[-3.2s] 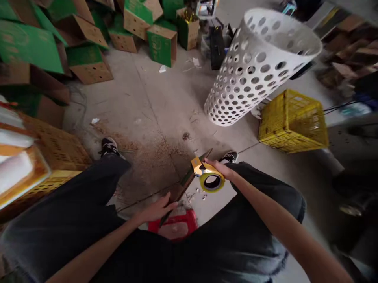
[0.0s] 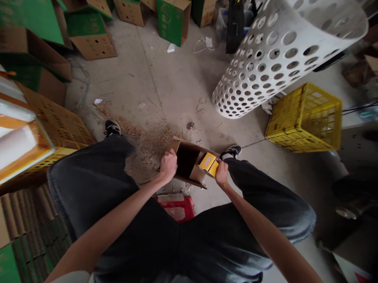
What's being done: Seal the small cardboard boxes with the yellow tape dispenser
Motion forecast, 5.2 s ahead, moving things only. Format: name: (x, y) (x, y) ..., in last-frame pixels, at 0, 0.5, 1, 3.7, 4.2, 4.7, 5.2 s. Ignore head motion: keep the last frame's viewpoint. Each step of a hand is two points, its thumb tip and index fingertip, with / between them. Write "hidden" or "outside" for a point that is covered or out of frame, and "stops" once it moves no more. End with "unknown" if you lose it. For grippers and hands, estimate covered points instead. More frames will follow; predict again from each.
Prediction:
yellow tape dispenser: (209, 164) (205, 162) (199, 161) (200, 164) (198, 165) (194, 164) (189, 166)
small brown and green cardboard box: (191, 163) (187, 162) (187, 160) (184, 172) stops
left hand: (171, 161)/(171, 156) (184, 170)/(178, 164) (175, 175)/(183, 175) (182, 158)/(174, 150) (184, 157)/(174, 152) (183, 159)/(179, 149) (180, 161)/(175, 156)
right hand: (218, 161)/(213, 164) (207, 158)/(204, 164) (213, 158)/(208, 164) (214, 160)/(210, 167) (211, 162)/(206, 170) (204, 158)/(203, 171) (197, 160)/(199, 173)

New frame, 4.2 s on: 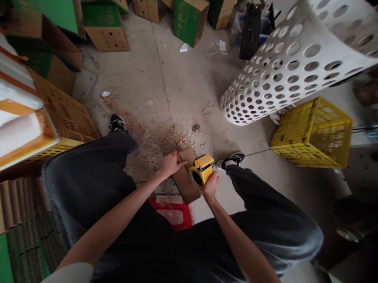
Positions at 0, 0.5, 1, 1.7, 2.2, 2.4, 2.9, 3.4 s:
yellow tape dispenser: (201, 171) (198, 169) (192, 171) (187, 168) (188, 168) (187, 168) stops
small brown and green cardboard box: (187, 176) (186, 175) (186, 178) (186, 178) (182, 179) stops
left hand: (188, 161)/(177, 154) (186, 162)/(183, 151) (183, 164)/(178, 158) (180, 162)/(177, 156) (172, 150)/(177, 158) (179, 153)/(181, 161) (178, 157)/(180, 157) (177, 157)/(179, 156)
right hand: (216, 169)/(210, 177) (209, 165)/(207, 177) (202, 166)/(202, 179) (196, 163)/(194, 175) (196, 162)/(196, 175) (195, 162)/(195, 175) stops

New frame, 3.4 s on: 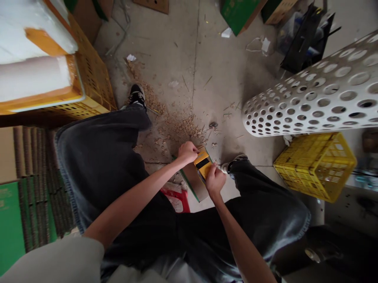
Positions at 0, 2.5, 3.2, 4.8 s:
yellow tape dispenser: (204, 164) (202, 171) stops
left hand: (197, 153)/(199, 153) (192, 142)/(184, 146) (189, 144)/(190, 145) unknown
right hand: (215, 163)/(208, 172) (213, 169)/(210, 177) (214, 170)/(210, 179) (211, 171)/(207, 181)

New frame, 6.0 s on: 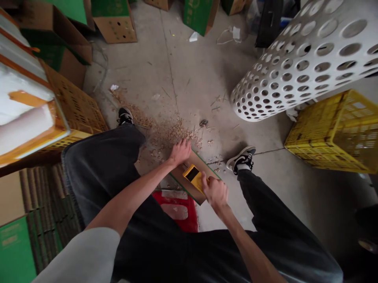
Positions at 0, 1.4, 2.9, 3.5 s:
yellow tape dispenser: (194, 177) hidden (210, 196) (209, 196)
left hand: (190, 146)/(190, 143) (202, 158)/(199, 160) (206, 168)/(207, 166) (210, 171)/(208, 171)

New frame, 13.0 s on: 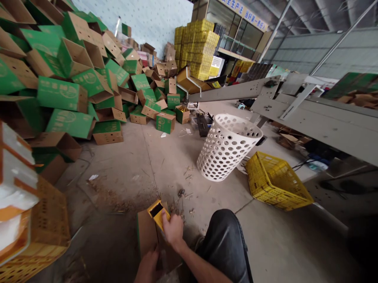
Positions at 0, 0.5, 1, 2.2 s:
left hand: (159, 276)/(163, 244) (159, 278)/(165, 249) (161, 270)/(170, 263) (160, 272)/(159, 259)

